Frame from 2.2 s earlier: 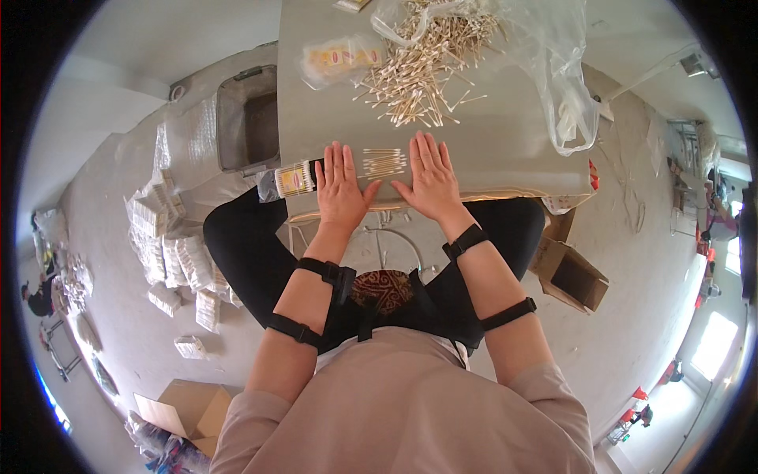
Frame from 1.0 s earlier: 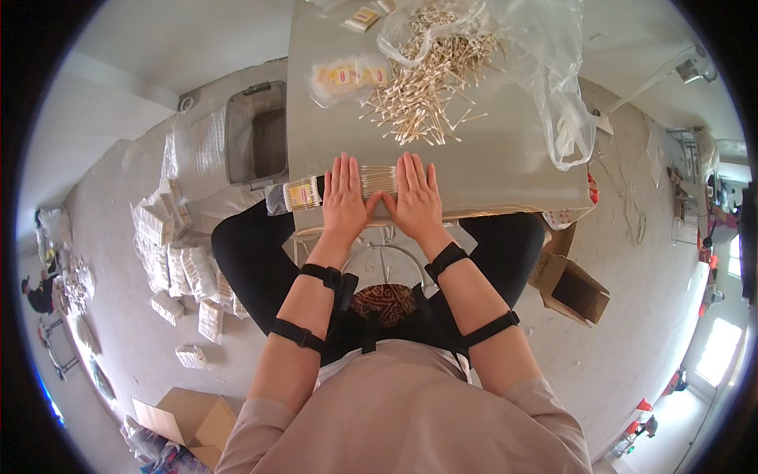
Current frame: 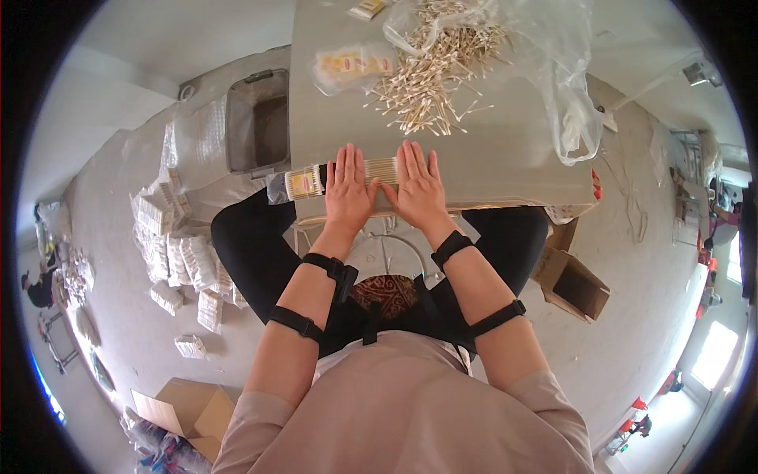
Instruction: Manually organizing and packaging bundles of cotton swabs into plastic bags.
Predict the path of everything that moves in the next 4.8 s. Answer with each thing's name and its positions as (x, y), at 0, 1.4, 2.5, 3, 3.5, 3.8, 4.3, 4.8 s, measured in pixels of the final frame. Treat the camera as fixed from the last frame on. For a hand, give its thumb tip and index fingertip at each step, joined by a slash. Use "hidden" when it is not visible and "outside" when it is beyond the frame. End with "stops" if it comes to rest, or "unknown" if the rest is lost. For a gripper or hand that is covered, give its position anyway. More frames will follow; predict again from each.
right hand: (385, 186)/(403, 149) (409, 178)/(405, 165) (412, 182)/(404, 176) (412, 180)/(403, 173) (411, 179)/(401, 168) (412, 179)/(403, 170) (414, 183)/(405, 183) (414, 182)/(404, 179)

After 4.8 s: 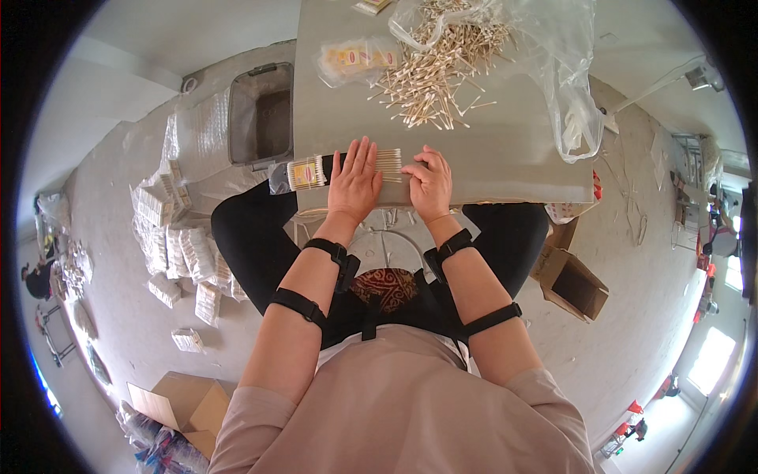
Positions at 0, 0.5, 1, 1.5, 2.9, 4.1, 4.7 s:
right hand: (416, 175)/(406, 172) (416, 175)/(405, 168) (414, 176)/(404, 170) (414, 172)/(403, 163) (418, 125)/(418, 123) (395, 181)/(407, 145) (388, 177)/(395, 145)

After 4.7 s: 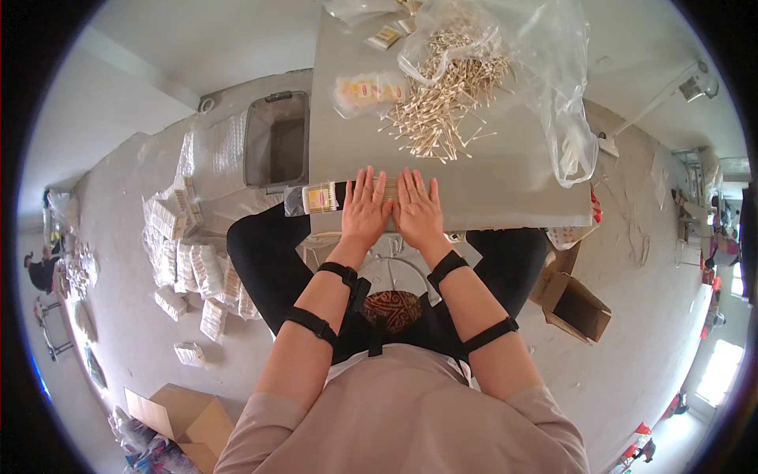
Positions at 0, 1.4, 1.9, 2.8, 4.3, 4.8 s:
small bundle of cotton swabs: (391, 193) (391, 189) (389, 189) (346, 195) hidden hidden
left hand: (387, 199)/(379, 171) (387, 199)/(382, 174) (349, 193)/(339, 169) (323, 194)/(318, 171) (272, 189)/(295, 169) (270, 189)/(296, 169)
right hand: (396, 204)/(402, 175) (394, 201)/(399, 176) (395, 200)/(401, 175) (358, 207)/(360, 179) unknown

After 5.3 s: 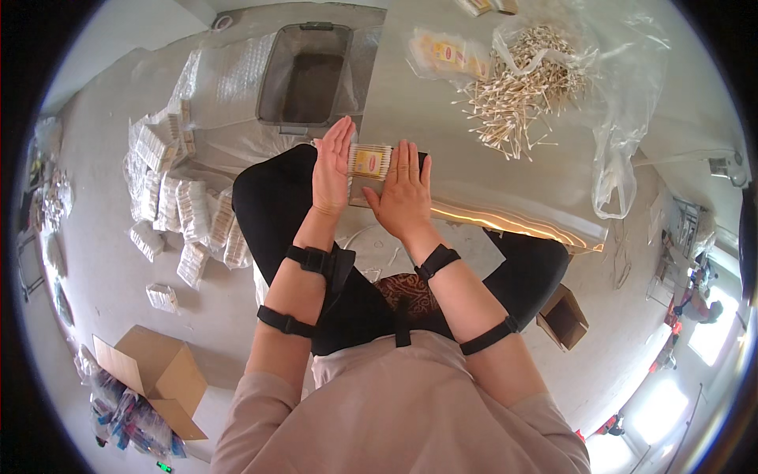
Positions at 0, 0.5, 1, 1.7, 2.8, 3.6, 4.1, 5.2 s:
small clear swab bag with yellow label: (370, 161) (367, 160) (371, 159) (364, 160) (447, 264) (492, 334) (486, 320) (477, 318)
left hand: (316, 137)/(345, 119) (337, 144)/(342, 118) (359, 158)/(365, 128) (346, 166)/(360, 130) (456, 264)/(474, 254) (506, 326)/(516, 317) (503, 315)/(509, 310) (497, 316)/(508, 306)
right hand: (367, 187)/(397, 149) (368, 183)/(397, 144) (367, 184)/(395, 142) (351, 188)/(379, 141) (468, 257)/(444, 219) (508, 323)/(490, 303) (510, 299)/(517, 299) (493, 305)/(481, 293)

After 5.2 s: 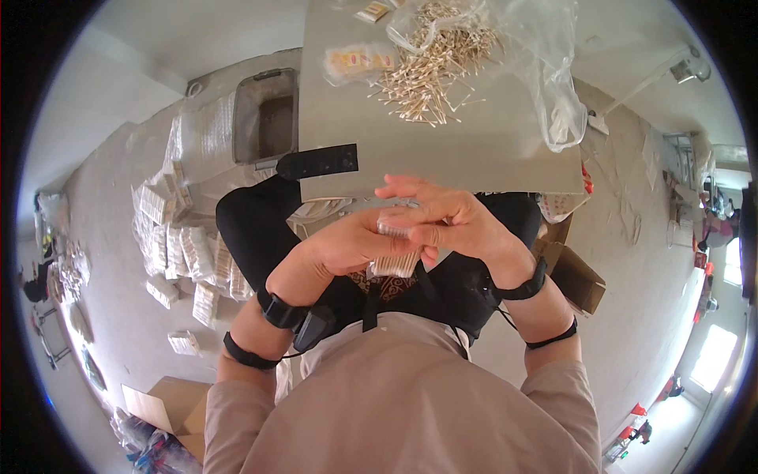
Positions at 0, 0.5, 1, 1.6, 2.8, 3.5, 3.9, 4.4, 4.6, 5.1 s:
small clear swab bag with yellow label: (394, 248) (393, 218) (397, 198) (395, 191) (379, 168) stops
left hand: (418, 244)/(436, 237) (417, 220)/(430, 202) (411, 229)/(418, 205) (406, 229)/(412, 204) (370, 162)/(368, 157) (366, 168)/(366, 166) (369, 172)/(366, 170) (367, 172)/(364, 169) (375, 173)/(372, 171) (368, 171)/(366, 167)
right hand: (413, 235)/(393, 225) (408, 202)/(416, 201) (406, 187)/(417, 184) (399, 179)/(406, 177) (388, 163)/(390, 161) (384, 170)/(387, 165) (378, 169)/(380, 167) (388, 170)/(391, 169) (386, 170)/(389, 168) (381, 169)/(383, 166)

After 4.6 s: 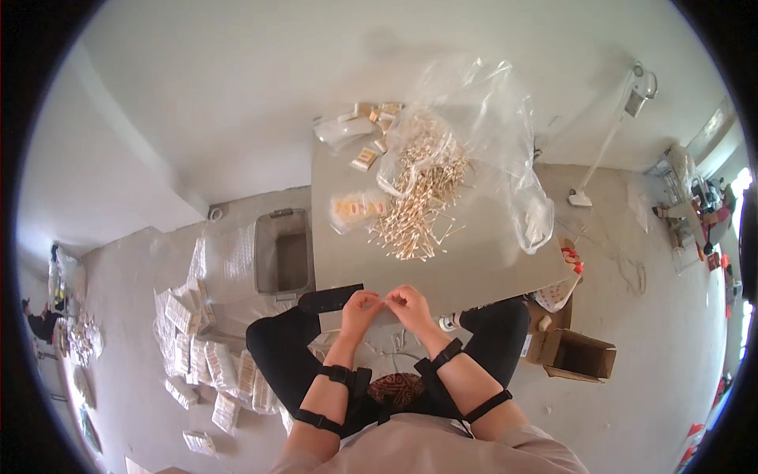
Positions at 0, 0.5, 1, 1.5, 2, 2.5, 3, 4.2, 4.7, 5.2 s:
small clear swab bag with yellow label: (384, 303) (380, 303) (380, 303) (384, 302) (384, 303) (387, 303) (393, 304) (396, 281) (411, 307) (416, 317)
left hand: (379, 305)/(376, 303) (373, 303)/(371, 300) (374, 304)/(373, 300) (378, 304)/(377, 300) (379, 302)/(374, 303) (380, 299)/(374, 301) (385, 308)/(385, 298) (386, 300)/(390, 275) (415, 313)/(410, 277) (422, 318)/(420, 283)
right hand: (388, 301)/(390, 300) (383, 301)/(385, 298) (385, 301)/(386, 298) (389, 301)/(389, 298) (391, 300)/(394, 298) (394, 298)/(399, 299) (394, 297)/(398, 294) (412, 288)/(408, 283) (412, 308)/(400, 288) (416, 322)/(397, 304)

